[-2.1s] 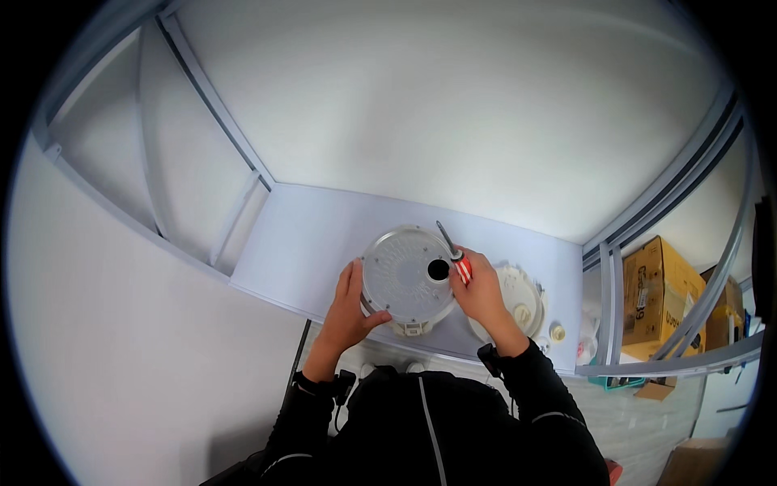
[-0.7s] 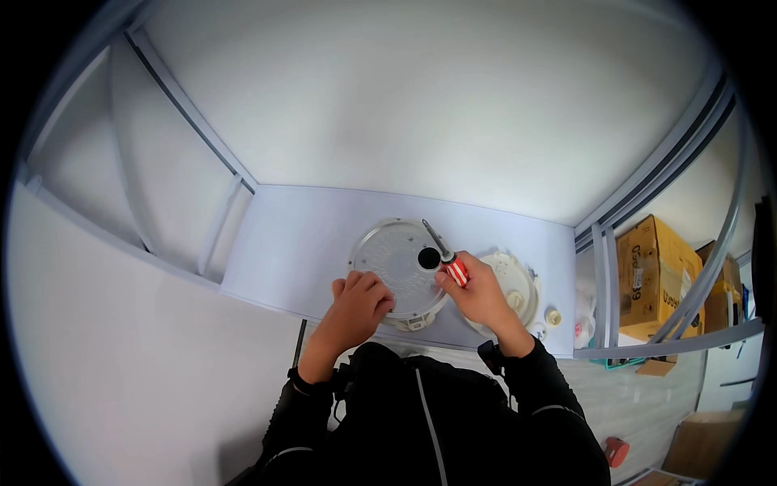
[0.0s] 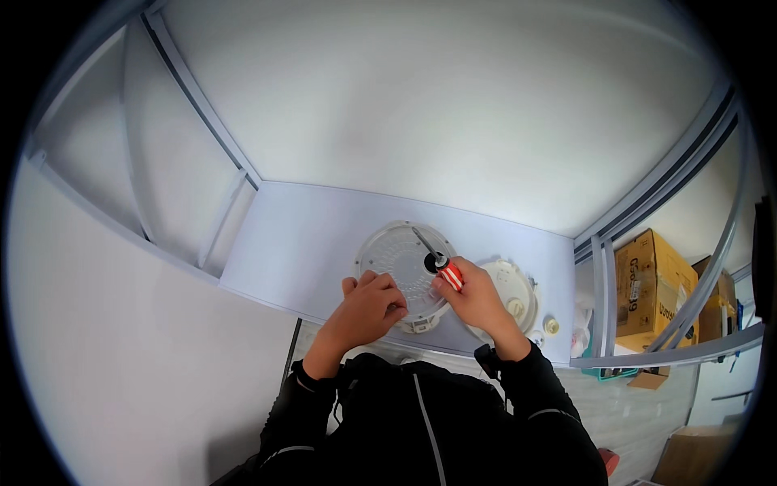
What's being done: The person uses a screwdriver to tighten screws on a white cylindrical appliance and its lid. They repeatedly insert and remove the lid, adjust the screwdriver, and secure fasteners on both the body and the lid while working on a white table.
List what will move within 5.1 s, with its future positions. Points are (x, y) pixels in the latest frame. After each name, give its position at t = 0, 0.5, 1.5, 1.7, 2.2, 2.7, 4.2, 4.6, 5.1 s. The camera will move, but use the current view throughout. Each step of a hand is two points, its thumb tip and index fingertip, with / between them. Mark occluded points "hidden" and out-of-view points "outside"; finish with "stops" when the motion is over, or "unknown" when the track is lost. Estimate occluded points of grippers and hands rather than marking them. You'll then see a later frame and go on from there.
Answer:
screwdriver with stars-and-stripes handle: (446, 269) (450, 274) (456, 300) (457, 308) (442, 310) (404, 298) (359, 295) (356, 296) (353, 293)
left hand: (402, 315)/(399, 312) (399, 287)/(398, 284) (396, 291)/(399, 283) (394, 301)/(398, 294) (390, 313)/(397, 294) (382, 311)/(385, 287) (384, 313)/(384, 298) stops
right hand: (435, 282)/(441, 270) (437, 288)/(443, 268) (457, 314)/(454, 288) (468, 321)/(461, 291) (469, 291)/(491, 281) (407, 304)/(443, 259) (358, 291)/(387, 245) (354, 295)/(374, 256) (345, 294)/(363, 255)

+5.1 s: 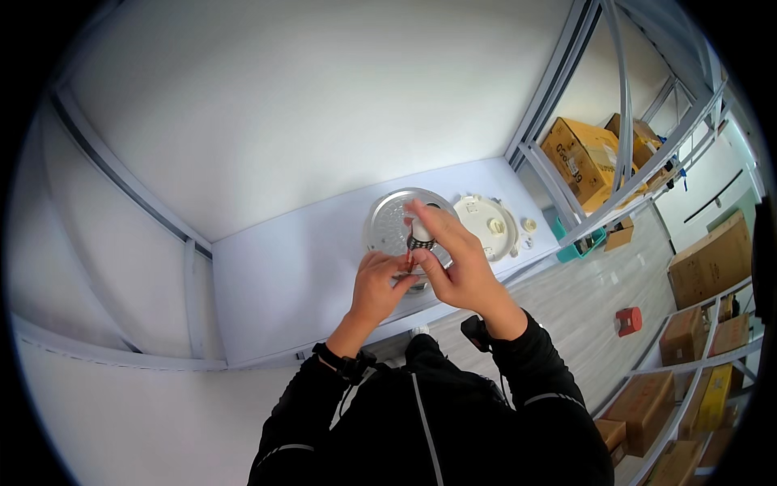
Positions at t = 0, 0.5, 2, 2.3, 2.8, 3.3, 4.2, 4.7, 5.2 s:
screwdriver with stars-and-stripes handle: (416, 248) (421, 246) (423, 248) (431, 255) (457, 243) (493, 247) (442, 270) (449, 256) (468, 246)
left hand: (414, 277)/(410, 264) (414, 277)/(410, 261) (411, 277)/(409, 264) (407, 277)/(408, 271) (411, 280)/(411, 261) (393, 277)/(393, 265) (405, 267)/(403, 257) (406, 257)/(400, 251) (403, 253)/(402, 252)
right hand: (405, 258)/(413, 208) (415, 253)/(418, 204) (415, 262)/(420, 214) (412, 266)/(424, 216) (444, 251)/(470, 205) (478, 250)/(493, 209) (435, 277)/(425, 253) (442, 262)/(434, 244) (455, 251)/(455, 217)

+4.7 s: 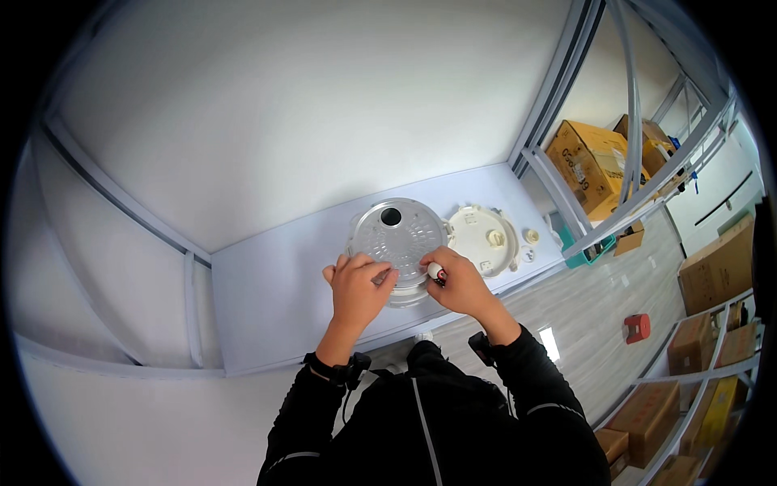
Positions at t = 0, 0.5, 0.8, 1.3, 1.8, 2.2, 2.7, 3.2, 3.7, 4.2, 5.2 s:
screwdriver with stars-and-stripes handle: (438, 276) (455, 270) (461, 258) (440, 263) (434, 259) (426, 259) (428, 260) (422, 264) (417, 262) (397, 264) (394, 268)
left hand: (394, 276)/(388, 270) (391, 272)/(389, 272) (395, 280)/(395, 274) (390, 285)/(387, 279) (381, 284)/(377, 277) (381, 288)/(375, 279) (401, 296)/(394, 270) (397, 291)/(393, 275) stops
right hand: (432, 282)/(423, 263) (441, 274)/(441, 239) (465, 261)/(493, 212) (450, 259)/(477, 220) (449, 253)/(475, 215) (434, 258)/(464, 201) (428, 262)/(457, 211) (419, 268)/(444, 217) (409, 271)/(429, 220) (392, 276)/(394, 223) (384, 282)/(383, 232)

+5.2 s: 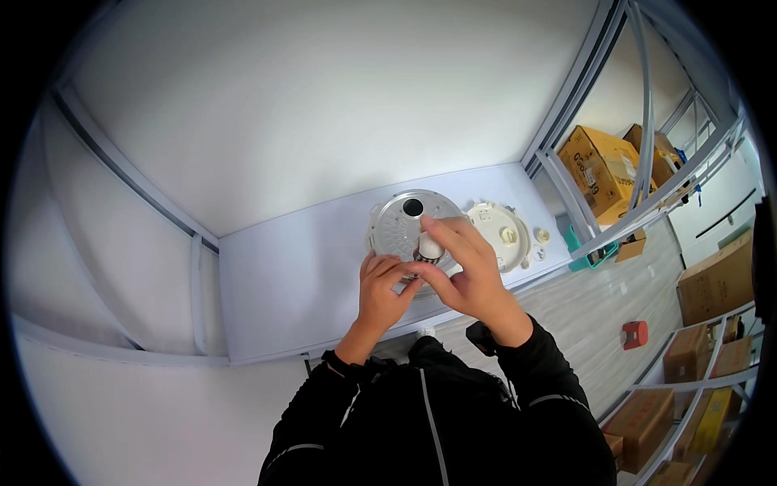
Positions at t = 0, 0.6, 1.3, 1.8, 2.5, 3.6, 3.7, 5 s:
screwdriver with stars-and-stripes handle: (426, 254) (430, 251) (430, 262) (429, 256) (431, 255) (456, 277) (455, 279) (485, 236)
white cylindrical appliance with metal top plate: (415, 238) (412, 239) (412, 239) (411, 239) (412, 238) (415, 240) (415, 240) (431, 240)
left hand: (420, 281)/(414, 269) (423, 282)/(415, 272) (423, 281)/(417, 270) (425, 281)/(419, 272) (424, 282)/(418, 273) (395, 277)/(391, 255) (394, 276)/(391, 254) (465, 281)/(454, 274)
right hand: (414, 268)/(419, 217) (419, 260)/(427, 213) (422, 269)/(421, 222) (418, 270)/(428, 216) (423, 270)/(427, 214) (451, 280)/(446, 250) (450, 282)/(444, 252) (477, 241)/(470, 220)

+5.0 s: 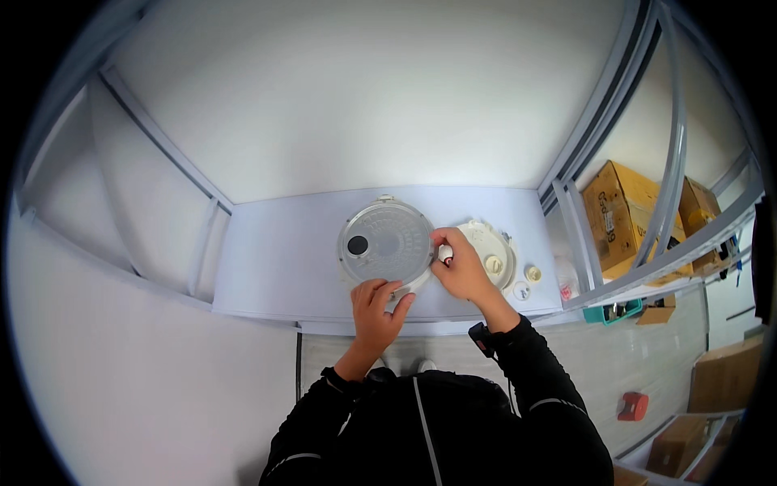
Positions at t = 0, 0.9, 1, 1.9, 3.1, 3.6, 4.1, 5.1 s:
screwdriver with stars-and-stripes handle: (447, 258) (475, 258) (473, 263) (466, 265) (449, 268) (434, 264) (395, 262) (386, 262)
left hand: (410, 297)/(399, 286) (371, 263)/(367, 261) (374, 265)/(371, 264) (392, 263)/(389, 258) (395, 283)/(393, 275) (391, 288)/(390, 276) (376, 291)/(377, 274) (378, 292)/(376, 279)
right hand: (438, 261)/(434, 237) (472, 254)/(467, 230) (482, 257)/(480, 233) (485, 249)/(493, 238) (473, 249)/(482, 239) (436, 260)/(467, 216) (395, 266)/(413, 221) (374, 271)/(395, 228)

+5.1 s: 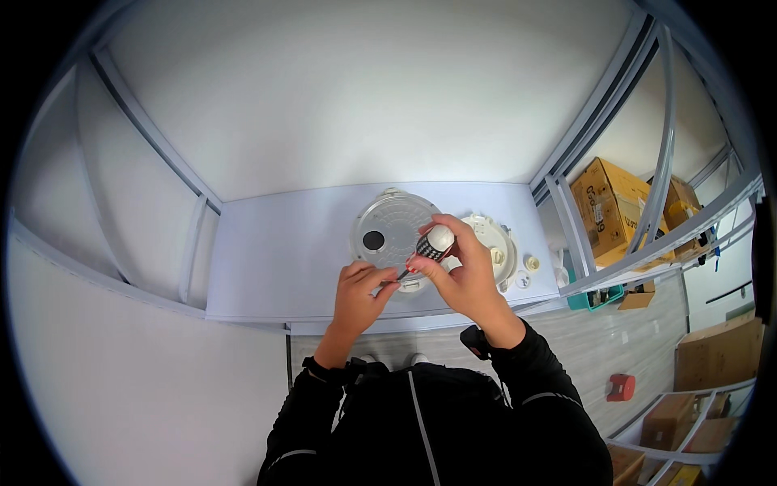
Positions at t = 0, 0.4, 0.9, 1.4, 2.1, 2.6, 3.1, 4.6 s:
screwdriver with stars-and-stripes handle: (421, 254) (403, 257) (403, 263) (405, 258) (400, 261) (410, 257) (408, 258) (400, 262)
right hand: (410, 263)/(429, 220) (397, 273)/(403, 218) (397, 274)/(401, 230) (401, 269)/(400, 232) (399, 268)/(396, 227) (407, 268)/(408, 225) (407, 267)/(404, 228) (394, 276)/(393, 219)

